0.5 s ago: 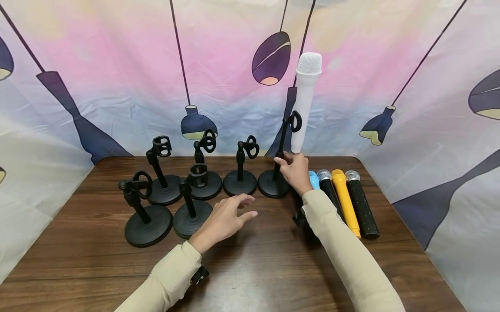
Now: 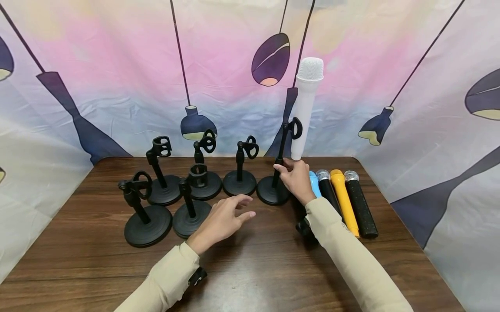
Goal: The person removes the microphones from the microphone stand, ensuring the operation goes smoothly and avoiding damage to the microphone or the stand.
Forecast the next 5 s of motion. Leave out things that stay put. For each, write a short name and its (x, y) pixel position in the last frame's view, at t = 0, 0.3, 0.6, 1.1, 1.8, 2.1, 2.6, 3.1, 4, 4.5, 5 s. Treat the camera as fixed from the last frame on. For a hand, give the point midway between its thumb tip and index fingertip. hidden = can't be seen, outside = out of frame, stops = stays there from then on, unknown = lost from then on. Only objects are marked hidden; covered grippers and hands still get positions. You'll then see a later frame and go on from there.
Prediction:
white microphone: (305, 107) (305, 110) (302, 113) (294, 119) (275, 124) (269, 124) (262, 125) (263, 125) (263, 119) (263, 115) (264, 108)
black telescopic microphone stand: (278, 166) (277, 171) (274, 175) (268, 182) (253, 189) (247, 191) (242, 192) stops
left hand: (248, 207) (246, 207) (244, 206) (241, 201) (239, 179) (240, 161) (244, 146) stops
right hand: (272, 160) (271, 165) (268, 170) (261, 176) (246, 184) (240, 186) (235, 189) (259, 169) (253, 130) stops

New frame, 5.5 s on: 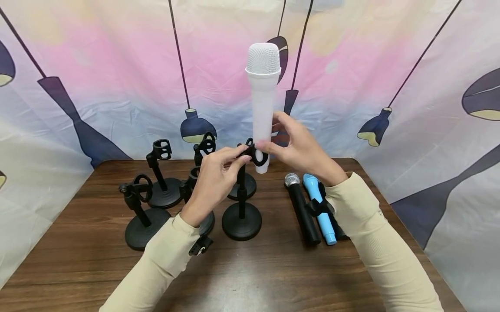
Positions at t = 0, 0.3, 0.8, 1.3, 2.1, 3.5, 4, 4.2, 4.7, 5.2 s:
white microphone: (263, 107) (265, 101) (267, 94) (289, 79) (302, 114) (281, 196) (278, 203) stops
left hand: (243, 151) (243, 152) (244, 152) (244, 152) (240, 150) (239, 191) (237, 195) (237, 195) (241, 199) (244, 203)
right hand: (252, 132) (253, 130) (255, 125) (269, 106) (284, 136) (274, 206) (272, 214) (272, 215) (273, 211) (247, 192)

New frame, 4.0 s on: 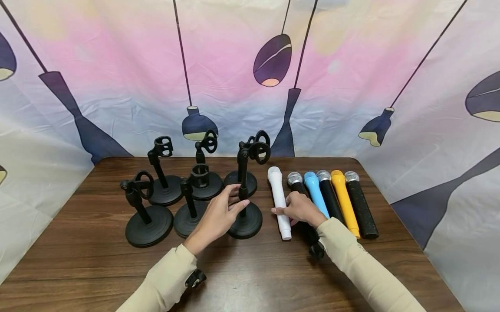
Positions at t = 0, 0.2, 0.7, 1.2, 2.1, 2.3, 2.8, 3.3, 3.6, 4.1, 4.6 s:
left hand: (239, 193) (239, 194) (242, 198) stops
right hand: (273, 213) (273, 214) (274, 210) (249, 190) (234, 192) (235, 191) stops

